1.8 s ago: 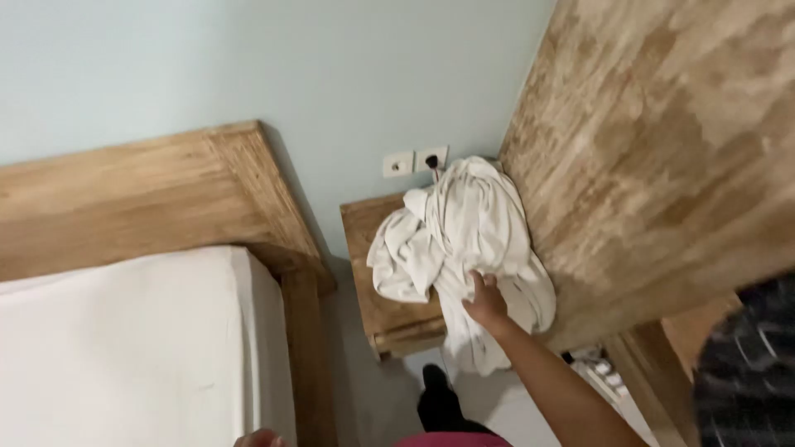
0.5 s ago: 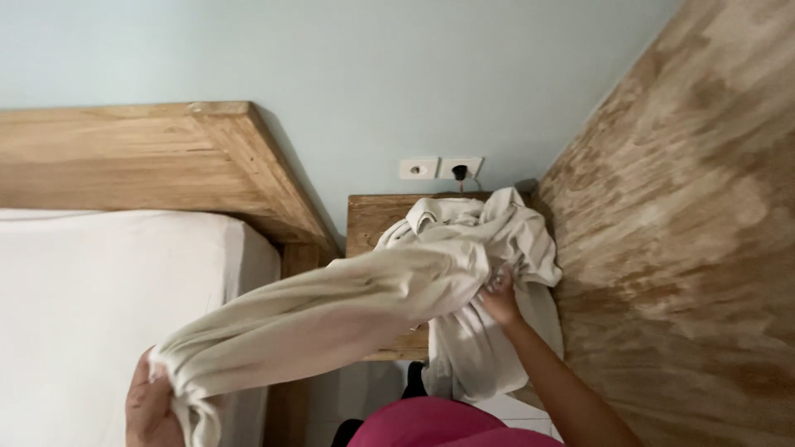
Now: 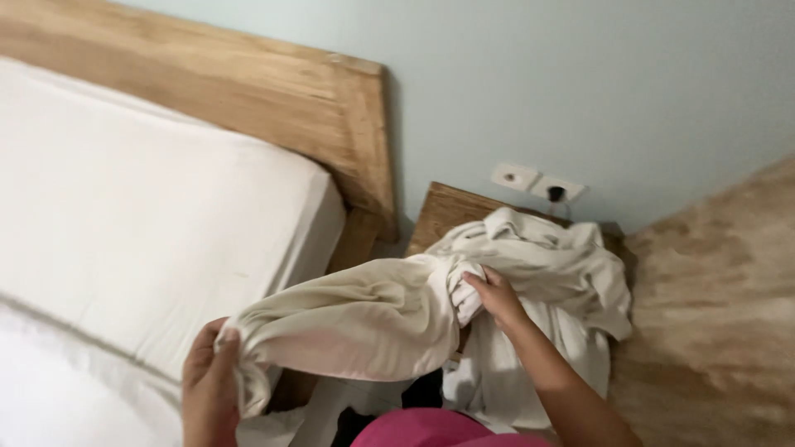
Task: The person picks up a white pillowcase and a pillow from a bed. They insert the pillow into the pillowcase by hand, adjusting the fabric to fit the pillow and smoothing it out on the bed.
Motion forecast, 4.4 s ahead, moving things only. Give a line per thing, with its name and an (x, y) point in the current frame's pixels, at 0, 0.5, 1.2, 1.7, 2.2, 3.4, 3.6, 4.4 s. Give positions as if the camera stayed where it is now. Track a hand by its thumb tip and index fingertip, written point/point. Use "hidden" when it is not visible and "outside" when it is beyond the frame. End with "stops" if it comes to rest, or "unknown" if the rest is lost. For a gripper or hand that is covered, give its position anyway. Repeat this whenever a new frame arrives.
off-white pillowcase: (354, 320) (236, 341) outside outside outside hidden hidden hidden
left hand: (228, 331)/(240, 325) (255, 391)/(200, 348) outside outside outside unknown
right hand: (464, 274)/(461, 268) (252, 295)/(244, 285) outside outside outside unknown

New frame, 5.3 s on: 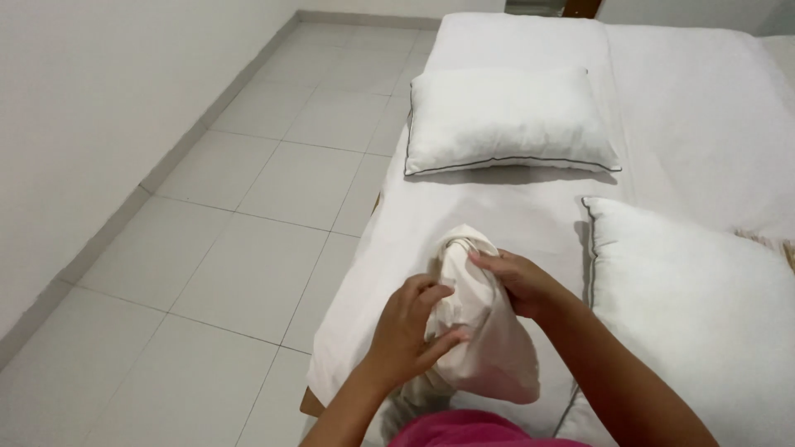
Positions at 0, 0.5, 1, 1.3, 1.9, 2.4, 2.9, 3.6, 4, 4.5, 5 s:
off-white pillowcase: (478, 320) (461, 323) (464, 290) (463, 291) (507, 269) (611, 234) (573, 266) outside outside (749, 424) (737, 428)
left hand: (458, 320)/(444, 284) (434, 260)/(428, 249) (442, 179)/(441, 173) (481, 189)/(494, 183) (502, 150)/(518, 146) (481, 97)/(493, 85) (534, 90)/(552, 77) outside outside (659, 404)/(655, 372) (649, 351)/(670, 341)
right hand: (475, 252)/(456, 264) (491, 276)/(471, 278) (597, 274)/(618, 262) (490, 322)/(515, 293) (563, 293)/(552, 287) outside (617, 432)/(607, 427) outside outside outside outside

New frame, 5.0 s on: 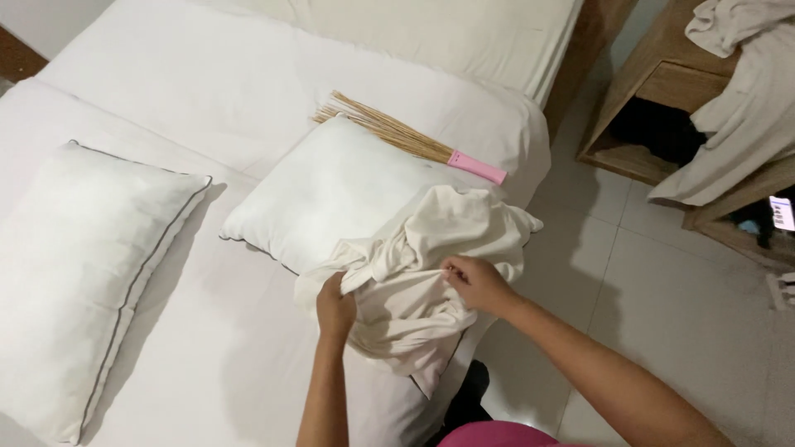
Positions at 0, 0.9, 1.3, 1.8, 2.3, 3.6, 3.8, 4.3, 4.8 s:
off-white pillowcase: (416, 273) (582, 403) outside outside outside outside outside outside outside
left hand: (345, 291)/(342, 269) (578, 408)/(594, 365) (565, 372)/(580, 372) outside outside outside outside outside unknown
right hand: (444, 274)/(447, 272) (651, 426)/(646, 395) outside outside outside outside outside outside outside

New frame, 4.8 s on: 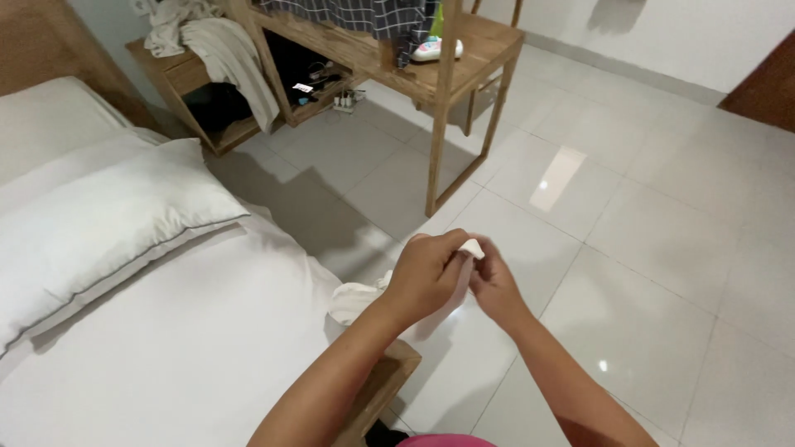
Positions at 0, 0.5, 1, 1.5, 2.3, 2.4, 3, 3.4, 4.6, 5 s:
off-white pillowcase: (429, 304) (527, 338) (497, 335) (395, 317) (330, 339) (336, 345) (291, 338) (302, 339) (392, 302) (397, 261)
left hand: (463, 252)/(470, 249) (458, 249)/(472, 249) (391, 244)/(404, 254) (309, 246)/(321, 252) (296, 321)/(285, 258) (303, 323)/(310, 278) (303, 275)/(324, 276) (295, 278)/(316, 277) (290, 276)/(299, 266) (285, 176)/(294, 172)
right hand: (464, 270)/(462, 248) (560, 320)/(558, 334) (571, 313)/(559, 328) (477, 312)/(481, 293) (352, 277)/(347, 279) (350, 275)/(344, 278) (322, 325)/(320, 315) (329, 327)/(323, 315) (547, 229)/(540, 230) (652, 218)/(623, 216)

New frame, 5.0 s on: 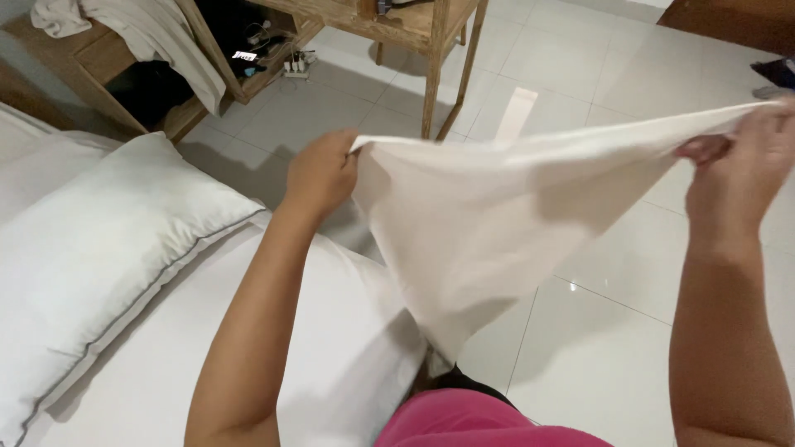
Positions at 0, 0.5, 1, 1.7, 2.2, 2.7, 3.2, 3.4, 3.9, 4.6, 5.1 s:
off-white pillowcase: (497, 217) (501, 164) (259, 352) (263, 323) (248, 321) (217, 366) (199, 340) (186, 357) (216, 328) (231, 410) (241, 442)
left hand: (351, 151)/(357, 144) (314, 54)/(328, 34) outside (238, 433)/outside (196, 436)/(205, 423) outside outside outside (41, 388)/(15, 404) outside outside
right hand: (770, 116)/(734, 120) (765, 127)/(731, 116) (380, 446)/outside (372, 327)/(371, 323) (360, 325)/(362, 329) (318, 244)/(315, 251) (325, 347)/(305, 331) (342, 338)/(339, 333) (341, 257)/(343, 260) outside outside

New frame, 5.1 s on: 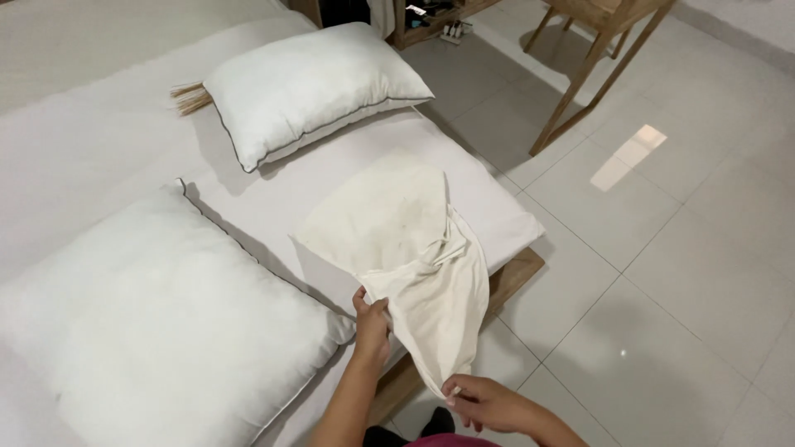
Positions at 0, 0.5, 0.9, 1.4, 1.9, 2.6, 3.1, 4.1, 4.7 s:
off-white pillowcase: (404, 255) (293, 327) (238, 355) (185, 367) (319, 283) (303, 174) (312, 244) (235, 228) (235, 228)
white pillow with dark piping: (161, 325) (161, 325) (161, 325) (161, 325) (161, 325) (161, 325) (161, 325) (182, 319) (207, 291)
left hand: (386, 299)/(367, 286) (315, 347)/(304, 316) (293, 331)/(280, 301) (293, 256)/(291, 246) (280, 255)/(280, 251) (224, 116)/(223, 109) (224, 286)/(205, 270) (117, 376)/(139, 385) (159, 368)/(161, 360)
right hand: (451, 388)/(447, 388) (399, 324)/(399, 308) (397, 234)/(402, 232) (389, 271)/(386, 252) (517, 240)/(523, 229) (511, 162)/(503, 153) (399, 314)/(414, 296) (277, 292)/(313, 287) (405, 337)/(399, 344)

